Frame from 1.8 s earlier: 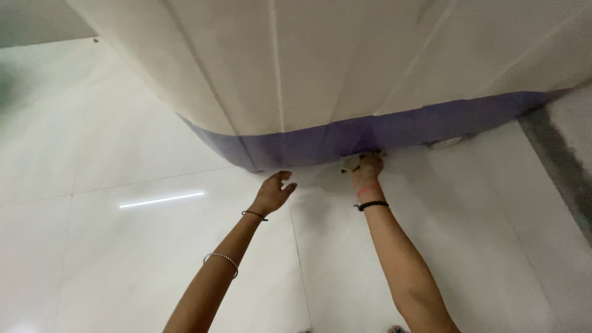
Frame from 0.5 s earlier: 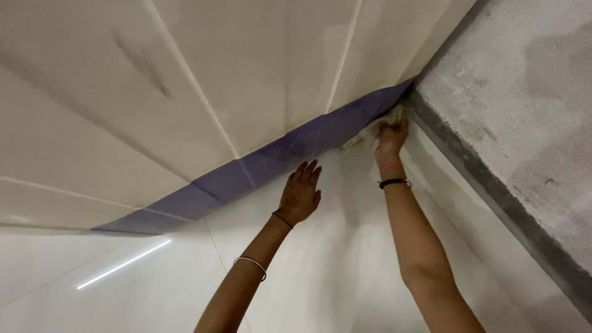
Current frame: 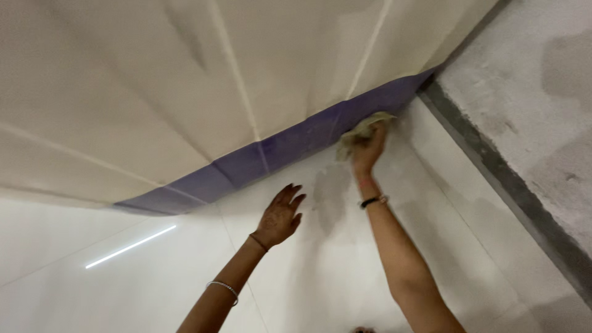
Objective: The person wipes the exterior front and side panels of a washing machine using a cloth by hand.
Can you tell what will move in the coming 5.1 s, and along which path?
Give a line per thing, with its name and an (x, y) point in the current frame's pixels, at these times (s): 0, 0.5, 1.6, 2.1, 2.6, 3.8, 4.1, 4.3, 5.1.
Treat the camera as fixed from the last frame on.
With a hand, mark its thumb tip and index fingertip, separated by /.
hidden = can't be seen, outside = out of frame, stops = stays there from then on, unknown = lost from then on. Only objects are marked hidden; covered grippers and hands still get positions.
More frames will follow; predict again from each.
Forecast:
olive-beige cleaning cloth: (363, 130) (233, 194) (287, 161) (212, 190) (257, 167) (350, 105) (405, 86) (311, 114) (182, 184)
left hand: (301, 217)/(303, 196) (249, 225)/(244, 207) (195, 231)/(199, 218) (198, 224)/(199, 214) (255, 213)/(257, 198) (314, 161)/(326, 140) (299, 168)/(316, 149) (269, 181)/(283, 161) (218, 222)/(225, 204)
right hand: (357, 135)/(363, 127) (248, 197)/(243, 192) (283, 171)/(288, 151) (228, 198)/(217, 193) (265, 183)/(259, 176) (350, 123)/(353, 109) (391, 95)/(405, 75) (305, 128)/(315, 114) (204, 193)/(189, 186)

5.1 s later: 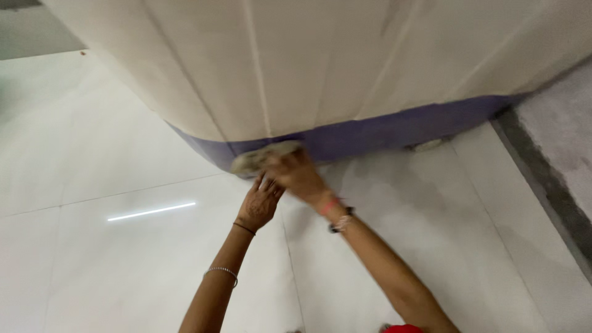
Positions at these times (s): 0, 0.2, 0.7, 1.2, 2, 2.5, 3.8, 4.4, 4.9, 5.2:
olive-beige cleaning cloth: (264, 156) (347, 128) (263, 139) (299, 123) (240, 132) (223, 136) (371, 105) (533, 77) (586, 54) (382, 80)
left hand: (276, 200)/(283, 185) (252, 205)/(267, 183) (259, 198)/(268, 176) (286, 163)/(283, 144) (226, 148)/(213, 143) (206, 158)/(212, 149) (341, 152)/(364, 125) (425, 141)/(469, 127) (384, 130)/(424, 108) (338, 140)/(362, 117)
right hand: (279, 169)/(270, 159) (336, 138)/(334, 132) (266, 149)/(265, 145) (297, 150)/(304, 121) (248, 145)/(232, 136) (232, 157)/(214, 140) (370, 110)/(380, 91) (515, 90)/(540, 74) (546, 62)/(579, 45) (387, 96)/(394, 81)

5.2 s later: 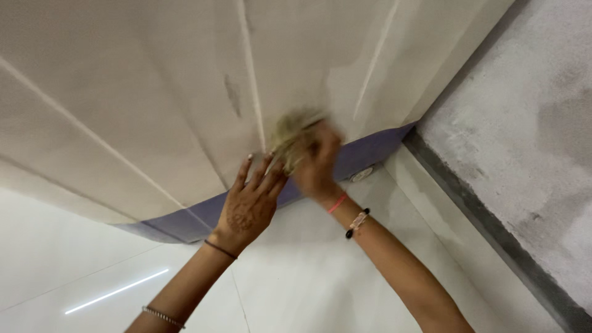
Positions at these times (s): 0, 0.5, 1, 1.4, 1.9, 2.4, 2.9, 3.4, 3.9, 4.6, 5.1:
olive-beige cleaning cloth: (296, 133) (272, 132) (277, 114) (98, 187) (130, 181) (229, 106) (195, 135) (160, 166) (196, 142) (334, 99) (441, 80)
left hand: (272, 193)/(288, 167) (203, 218)/(203, 183) (160, 240)/(134, 204) (162, 236)/(133, 210) (162, 228)/(119, 202) (150, 230)/(99, 203) (142, 230)/(78, 208) (143, 230)/(75, 209) (152, 230)/(97, 204) (222, 180)/(225, 148) (311, 134)/(338, 102)
right hand: (304, 146)/(307, 132) (269, 139)/(273, 121) (269, 131)/(288, 106) (115, 208)/(97, 197) (140, 199)/(121, 182) (209, 125)/(217, 96) (184, 155)/(187, 134) (146, 188)/(127, 176) (182, 164)/(177, 143) (306, 107)/(353, 86) (420, 69)/(458, 55)

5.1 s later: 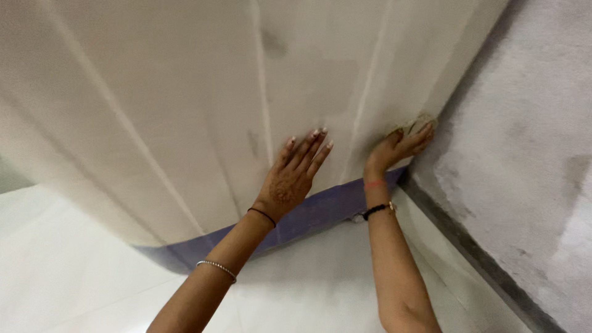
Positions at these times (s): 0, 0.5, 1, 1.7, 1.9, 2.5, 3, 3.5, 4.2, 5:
olive-beige cleaning cloth: (414, 126) (432, 103) (437, 80) (329, 91) (186, 132) (92, 155) (104, 123) (208, 47) outside (233, 32)
left hand: (306, 168)/(329, 142) (340, 154)/(357, 125) (319, 157)/(343, 133) (221, 189)/(210, 158) (194, 191)/(172, 162) (127, 194)/(72, 175) (111, 192)/(55, 167) (102, 164)/(37, 128) (81, 150)/outside (161, 111)/(105, 47)
right hand: (397, 117)/(426, 106) (416, 104)/(448, 91) (405, 83)/(430, 64) (311, 100)/(338, 82) (199, 152)/(184, 134) (104, 182)/(69, 167) (94, 152)/(68, 127) (172, 65)/(193, 28) (30, 110)/outside (219, 60)/(216, 22)

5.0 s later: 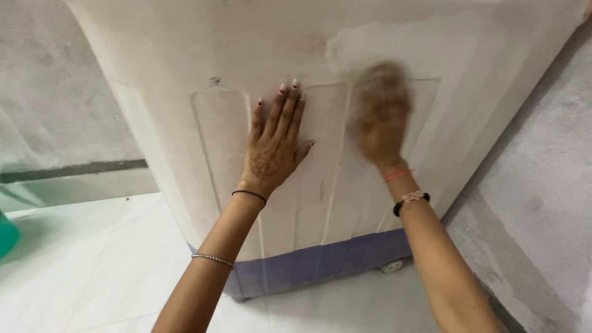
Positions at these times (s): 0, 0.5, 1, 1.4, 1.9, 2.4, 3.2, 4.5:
olive-beige cleaning cloth: (380, 93) (447, 85) (495, 69) (498, 36) (417, 53) (299, 49) (202, 75) outside
left hand: (315, 140)/(302, 93) (390, 132)/(393, 83) (423, 132)/(438, 82) (440, 109)/(462, 52) (366, 115)/(381, 66) (265, 130)/(251, 81) (217, 133)/(181, 97) (242, 85)/(212, 30)
right hand: (363, 110)/(369, 85) (425, 106)/(441, 80) (464, 90)/(488, 62) (473, 68)/(489, 41) (399, 80)/(409, 55) (270, 89)/(271, 56) (199, 107)/(178, 94) (304, 33)/outside

